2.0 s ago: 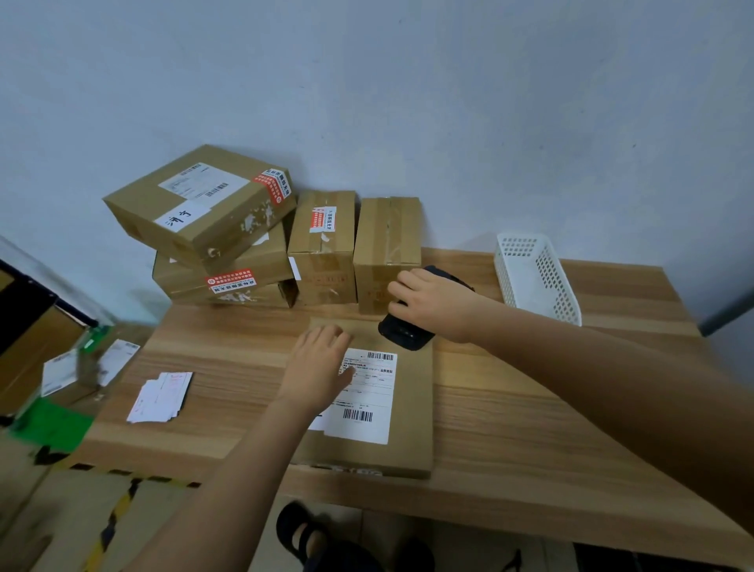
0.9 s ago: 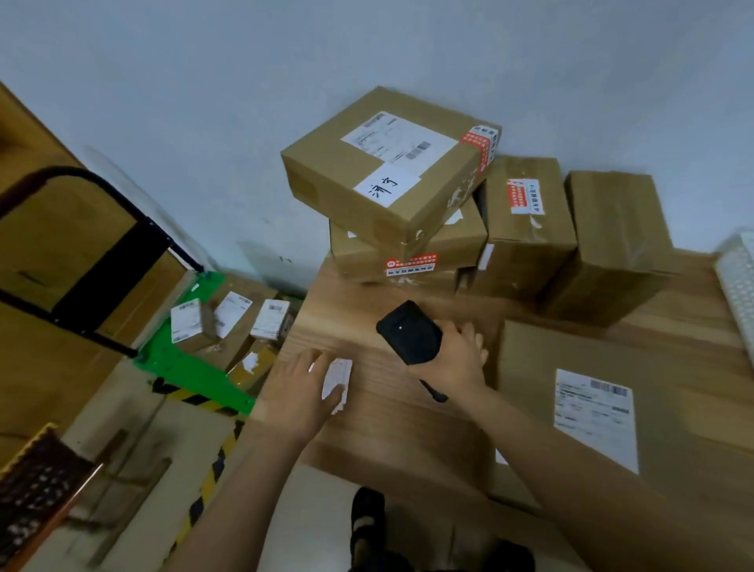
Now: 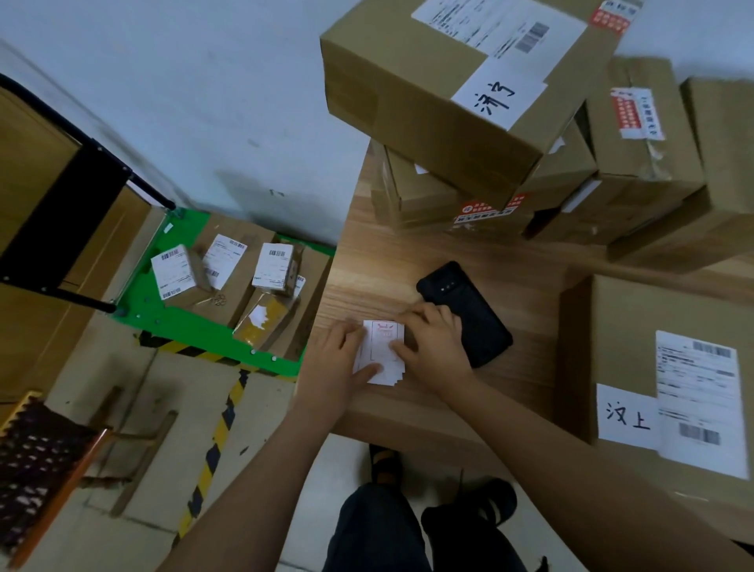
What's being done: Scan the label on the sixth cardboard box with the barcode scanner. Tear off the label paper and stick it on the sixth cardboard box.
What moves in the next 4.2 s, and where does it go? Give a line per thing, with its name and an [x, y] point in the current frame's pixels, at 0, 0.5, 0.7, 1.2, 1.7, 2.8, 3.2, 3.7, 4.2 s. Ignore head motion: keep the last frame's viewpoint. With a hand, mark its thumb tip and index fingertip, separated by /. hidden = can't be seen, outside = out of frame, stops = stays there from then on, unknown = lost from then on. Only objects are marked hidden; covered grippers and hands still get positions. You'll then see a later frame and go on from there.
white label paper strip: [382, 349] [443, 330] [507, 332] [721, 368] outside [632, 346] [439, 317] [384, 321] [413, 313]
small white sticker label with red print: hidden hidden hidden hidden hidden [713, 305] [518, 288] [466, 287] [495, 276]
left hand: [376, 373]/[360, 336] [430, 314]/[430, 309] [513, 298]/[505, 306] [743, 341]/[744, 326] outside [653, 321]/[663, 322] [425, 307]/[429, 307] [361, 313]/[364, 315] [416, 304]/[413, 286]
right hand: [394, 339]/[399, 322] [455, 302]/[451, 293] [549, 291]/[557, 273] outside outside outside/[745, 317] [557, 286]/[552, 299] [500, 280]/[498, 289] [523, 275]/[519, 282]

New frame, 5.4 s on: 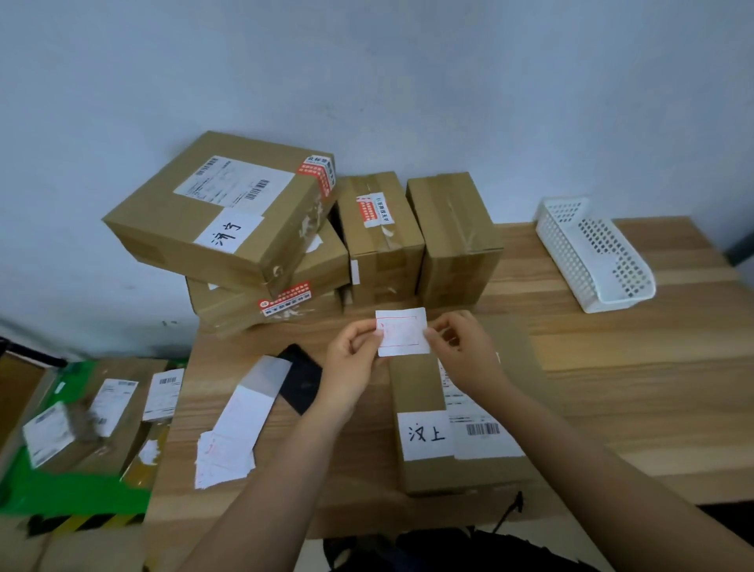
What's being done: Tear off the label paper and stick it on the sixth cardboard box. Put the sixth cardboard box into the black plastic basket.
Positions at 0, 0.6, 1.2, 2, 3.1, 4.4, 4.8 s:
cardboard box marked 汶上: [471, 407] [471, 407] [471, 407] [471, 407] [612, 420] outside outside
small white sticker label with red print: [402, 331] [408, 345] [405, 343] [412, 341] [552, 340] outside outside
left hand: [380, 333]/[383, 323] [392, 335]/[391, 335] [395, 336]/[386, 333] [409, 350]/[397, 319] [619, 552]/[556, 415] outside outside
right hand: [426, 328]/[429, 334] [432, 338]/[437, 349] [425, 335]/[435, 344] [430, 345]/[424, 317] [684, 563]/[731, 449] outside outside

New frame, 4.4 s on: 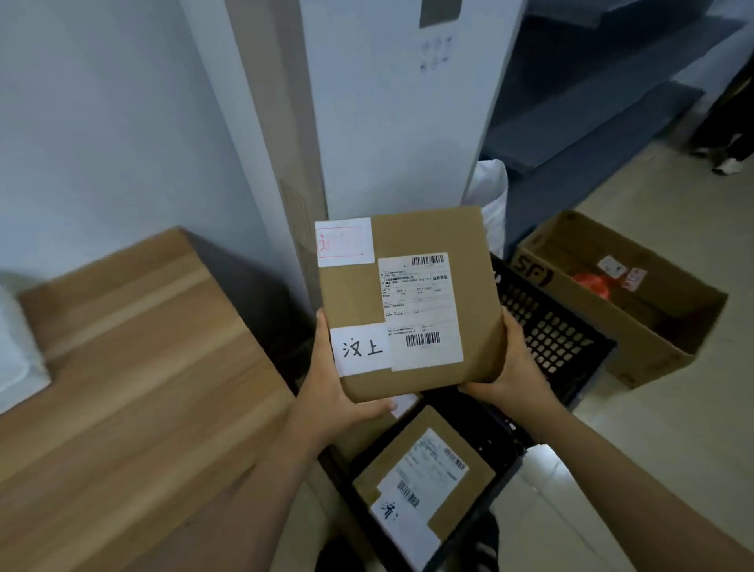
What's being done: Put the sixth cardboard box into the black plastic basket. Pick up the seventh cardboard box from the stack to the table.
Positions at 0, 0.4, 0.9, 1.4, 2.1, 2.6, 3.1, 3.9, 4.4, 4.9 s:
cardboard box marked 汶上: [409, 303] [390, 332] [369, 362] [366, 378] [363, 380] [363, 380] hidden hidden hidden hidden
small white sticker label with red print: [344, 242] [325, 314] [311, 355] [314, 367] [308, 371] [308, 371] hidden hidden hidden hidden
left hand: [400, 403]/[323, 305] [418, 402]/[329, 364] [392, 421]/[316, 400] [384, 430]/[322, 405] [385, 441]/[345, 414] outside unknown
right hand: [455, 386]/[497, 302] [443, 376]/[441, 314] [415, 394]/[412, 334] [410, 404]/[405, 354] [405, 420]/[381, 385] outside unknown

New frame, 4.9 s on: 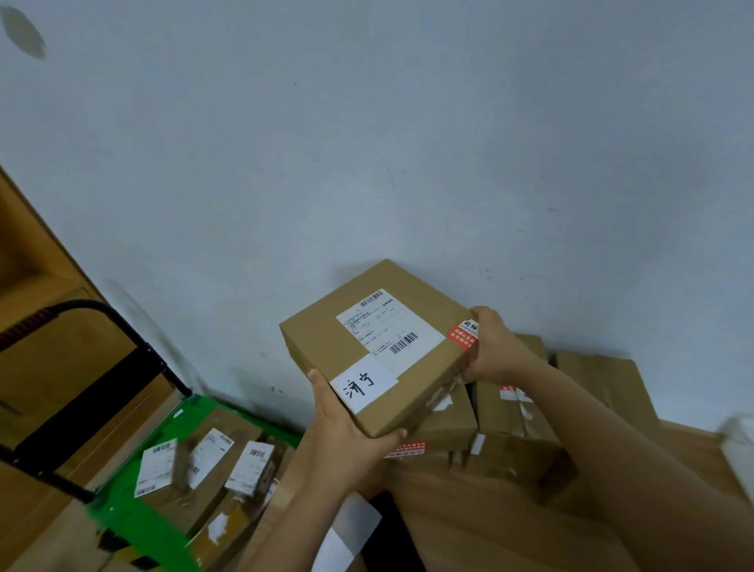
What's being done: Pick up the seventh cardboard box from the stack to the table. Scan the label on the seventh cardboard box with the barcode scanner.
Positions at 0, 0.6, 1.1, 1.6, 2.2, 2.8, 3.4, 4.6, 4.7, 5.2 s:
black handheld barcode scanner: [391, 537] [391, 537] [391, 537] [391, 537] [391, 537] [385, 549] [527, 559] outside outside outside
cardboard box marked 济宁 with red sticker: [381, 342] [588, 453] outside outside stops
left hand: [412, 430]/[316, 357] outside/[491, 487] outside outside outside [334, 553]/[337, 531] outside/[468, 532] outside outside outside
right hand: [456, 383]/[470, 310] outside outside outside outside [361, 567]/[402, 526] outside/[563, 557] outside outside outside

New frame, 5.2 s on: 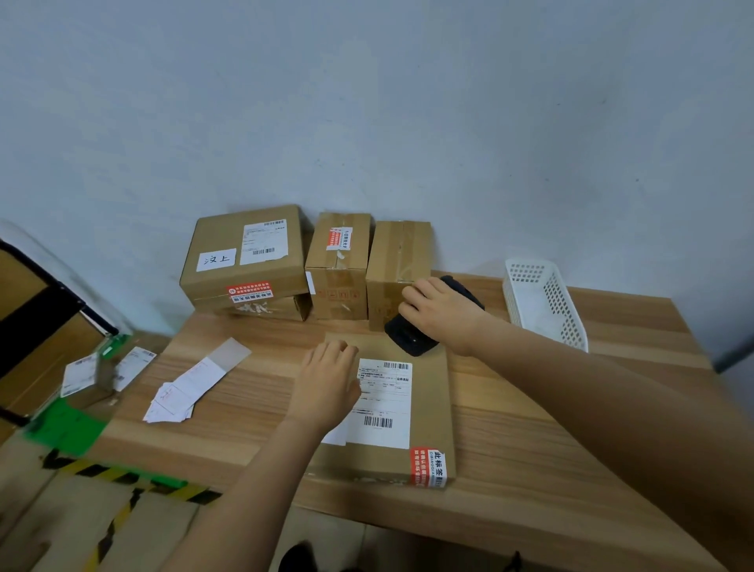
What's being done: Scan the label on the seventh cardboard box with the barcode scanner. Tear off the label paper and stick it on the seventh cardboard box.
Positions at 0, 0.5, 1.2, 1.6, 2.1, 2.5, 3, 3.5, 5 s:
black handheld barcode scanner: [431, 316] [307, 339] [267, 369] [273, 376] stops
white label paper strip: [203, 376] [203, 376] [203, 376] [203, 376] [203, 369] [196, 370] [207, 347] [207, 369] [203, 378]
small white sticker label: hidden hidden hidden hidden hidden hidden hidden [209, 322] [387, 349]
left hand: [351, 396]/[352, 367] [254, 380]/[252, 355] [196, 373]/[196, 354] [206, 375]/[207, 352] [203, 377]/[204, 354] [197, 349]/[198, 336] [205, 320]/[200, 329] [200, 358]/[197, 335] [356, 348]/[354, 361]
right hand: [430, 321]/[404, 301] [293, 360]/[324, 322] [247, 381]/[286, 363] [222, 374]/[232, 359] [212, 376]/[226, 358] [216, 346]/[217, 354] [228, 323]/[233, 323] [236, 323]/[239, 326] [408, 349]/[408, 347]

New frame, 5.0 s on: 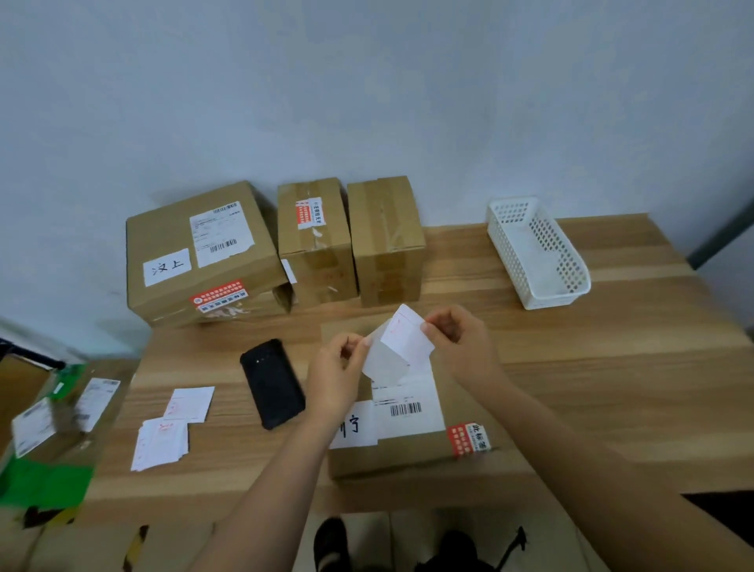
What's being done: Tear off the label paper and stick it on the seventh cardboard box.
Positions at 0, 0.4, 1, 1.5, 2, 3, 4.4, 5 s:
small white sticker label: [408, 334] [458, 342] [408, 353] [331, 334] [335, 337] [337, 334] stops
translucent label backing paper: [382, 357] [376, 366] [323, 378] [278, 353] [280, 345] [337, 293] hidden hidden
left hand: [368, 338]/[369, 353] [350, 367]/[352, 383] [293, 376]/[298, 380] [249, 348]/[253, 353] [256, 339]/[259, 340] [314, 286]/[321, 286] [390, 316]/[382, 316] [346, 354]/[326, 321]
right hand: [425, 327]/[426, 324] [468, 330]/[471, 328] [412, 333]/[411, 333] [338, 316]/[338, 317] [336, 329]/[339, 323] [353, 292]/[354, 284] [431, 311]/[426, 301] [353, 348]/[352, 325]

